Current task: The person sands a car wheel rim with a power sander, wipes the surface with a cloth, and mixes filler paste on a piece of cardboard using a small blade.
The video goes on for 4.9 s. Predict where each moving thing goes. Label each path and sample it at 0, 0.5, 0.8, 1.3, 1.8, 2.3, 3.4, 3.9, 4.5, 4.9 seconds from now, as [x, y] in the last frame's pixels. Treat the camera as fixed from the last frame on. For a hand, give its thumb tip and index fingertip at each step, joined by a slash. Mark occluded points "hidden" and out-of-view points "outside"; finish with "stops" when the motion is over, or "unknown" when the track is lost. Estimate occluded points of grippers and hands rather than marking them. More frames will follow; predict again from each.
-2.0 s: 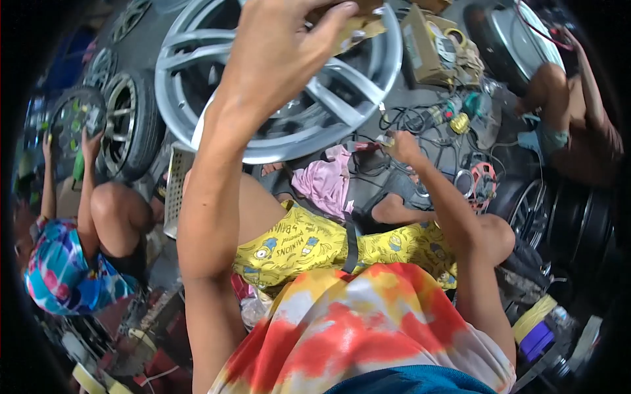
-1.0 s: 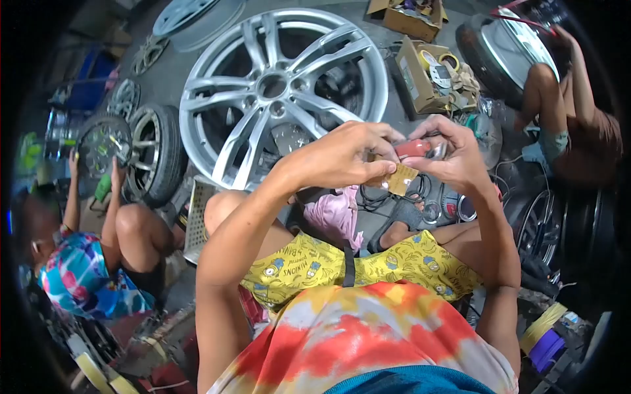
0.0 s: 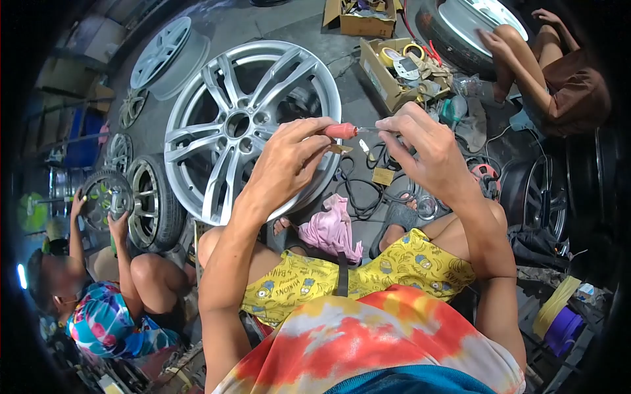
small cardboard mixing piece: [340, 149] [335, 147] [386, 181] [369, 195] [377, 133] [327, 112] [325, 110] [320, 107] [324, 109] [329, 111]
small blade with yellow handle: [376, 129] [387, 135] [420, 111] [440, 118] [424, 117] [375, 123] [371, 126] [364, 132] [364, 112] [354, 135]
small red hardener tube: [340, 131] [337, 129] [379, 164] [366, 177] [360, 184] stops
left hand: [322, 150]/[333, 139] [318, 150]/[329, 138] [367, 179]/[374, 175] [370, 187]/[363, 190] [371, 121]/[371, 123] [312, 107]/[321, 105] [311, 102]/[316, 97] [306, 99]/[312, 92] [310, 101]/[316, 93] [314, 104]/[320, 94]
right hand: [387, 137]/[388, 125] [380, 137]/[378, 127] [416, 112]/[409, 103] [444, 122]/[438, 110] [436, 122]/[436, 117] [380, 129]/[374, 110] [374, 131]/[366, 115] [364, 139]/[354, 124] [375, 119]/[365, 108] [361, 134]/[350, 131]

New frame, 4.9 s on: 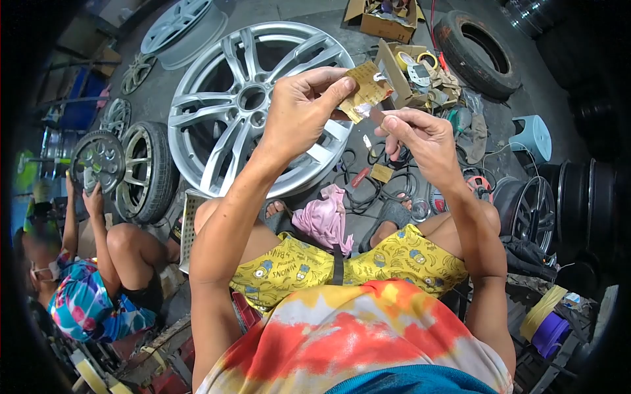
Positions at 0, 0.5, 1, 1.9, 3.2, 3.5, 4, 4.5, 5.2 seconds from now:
small cardboard mixing piece: [365, 92] [360, 81] [363, 82] [366, 88] [356, 82] stops
small blade with yellow handle: [383, 119] [379, 106] [392, 105] [384, 117] [402, 104] [388, 111] [388, 119] [390, 114] [381, 118]
left hand: [355, 81]/[357, 75] [346, 76]/[353, 75] [349, 73]/[354, 71] [352, 76]/[355, 73] [343, 73]/[346, 68] [346, 73]/[349, 69] stops
right hand: [390, 119]/[378, 115] [386, 122]/[385, 106] [404, 111]/[396, 102] [394, 121]/[386, 114] [403, 118]/[405, 106] [392, 121]/[393, 112] [389, 123]/[389, 114] [393, 122]/[392, 113] [393, 120]/[387, 113]

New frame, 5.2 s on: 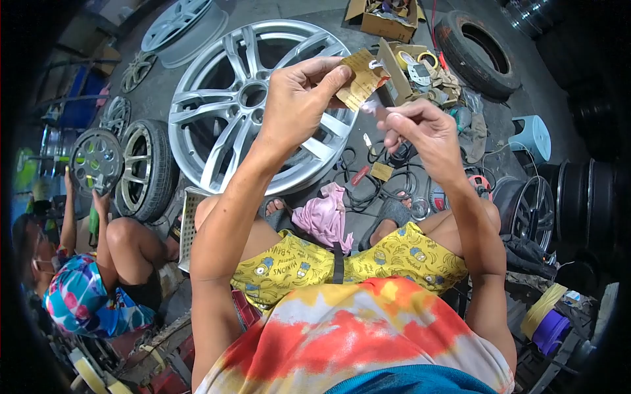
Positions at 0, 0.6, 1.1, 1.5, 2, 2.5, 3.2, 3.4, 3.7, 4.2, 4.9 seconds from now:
small cardboard mixing piece: [361, 79] [354, 73] [358, 76] [364, 81] [359, 76] [352, 69] [358, 75] [361, 77] [364, 80] [358, 72] [357, 75]
small blade with yellow handle: [383, 114] [394, 111] [387, 104] [395, 97] [388, 100] [383, 110] [389, 98] [392, 95] [381, 106] [381, 100] [390, 99]
left hand: [350, 68]/[354, 65] [340, 63]/[345, 61] [345, 66]/[351, 62] [353, 69]/[356, 62] [348, 66]/[351, 61] [339, 61]/[343, 57] [347, 66]/[349, 57] [349, 66]/[353, 58] [355, 71]/[358, 65] [341, 68]/[349, 67] [343, 65]/[349, 59]
right hand: [395, 115]/[388, 109] [395, 119]/[400, 109] [388, 118]/[387, 110] [406, 103]/[402, 96] [395, 112]/[391, 104] [388, 120]/[392, 108] [395, 111]/[393, 101] [400, 109]/[397, 97] [392, 111]/[385, 102] [381, 113]/[385, 101] [392, 113]/[392, 102]

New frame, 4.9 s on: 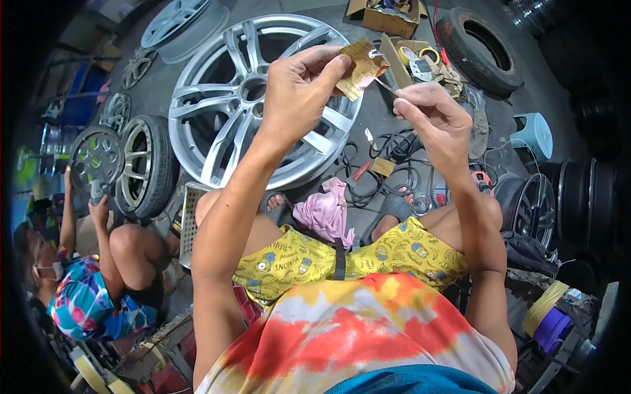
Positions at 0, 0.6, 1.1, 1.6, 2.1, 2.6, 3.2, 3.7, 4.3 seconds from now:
small cardboard mixing piece: [361, 68] [364, 70] [365, 65] [368, 65] [371, 76] [368, 67] [360, 66] [370, 74] [352, 56]
small blade with yellow handle: [393, 93] [381, 110] [391, 101] [393, 102] [397, 96] [392, 91] [398, 93] [386, 96] [383, 107]
left hand: [347, 58]/[353, 53] [355, 60]/[357, 54] [350, 61]/[355, 56] [352, 57]/[359, 54] [358, 66]/[362, 58] [353, 62]/[359, 59] [347, 56]/[350, 51] [356, 64]/[362, 59] [336, 50]/[341, 47]
right hand: [395, 107]/[396, 96] [392, 113]/[385, 108] [395, 111]/[396, 101] [401, 102]/[392, 99] [401, 97]/[399, 87] [396, 100]/[401, 90] [397, 101]/[400, 93] [401, 100]/[395, 91] [391, 111]/[392, 105]

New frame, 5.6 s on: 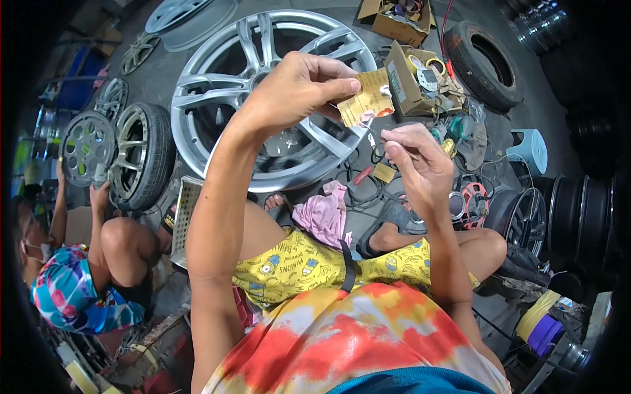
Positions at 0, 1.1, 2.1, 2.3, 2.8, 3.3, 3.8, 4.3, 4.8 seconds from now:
small cardboard mixing piece: [367, 98] [303, 47] [306, 50] [308, 50] [311, 52] stops
small blade with yellow handle: [383, 138] [347, 169] [358, 174] [358, 174] [344, 172] [368, 162] [358, 175] [351, 163] [359, 162]
left hand: [362, 83]/[363, 84] [291, 40]/[291, 39] [291, 44]/[291, 42] [303, 40]/[302, 39] [301, 42]/[300, 43] [304, 43]/[301, 43] stops
right hand: [389, 145]/[387, 133] [344, 178]/[348, 164] [357, 175]/[361, 162] [355, 178]/[360, 164] [341, 175]/[347, 166] [365, 163]/[371, 150] [358, 179]/[360, 166] [343, 167]/[346, 158] [356, 166]/[363, 154]

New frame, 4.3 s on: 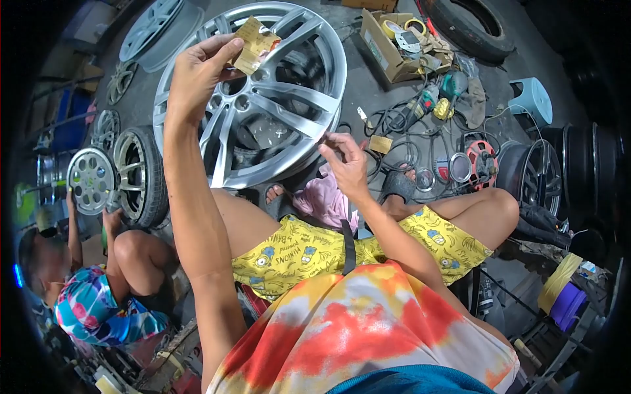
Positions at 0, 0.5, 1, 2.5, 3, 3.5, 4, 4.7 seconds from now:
small blade with yellow handle: [329, 141] [337, 138] [329, 153] [329, 151] [340, 137] [354, 125] [337, 139] [344, 136]
right hand: [322, 147]/[324, 137] [335, 142]/[338, 129] [329, 157]/[328, 142] [328, 156]/[331, 141] [340, 143]/[341, 127] [355, 121]/[352, 117] [338, 135]/[336, 133] [350, 141]/[346, 136]

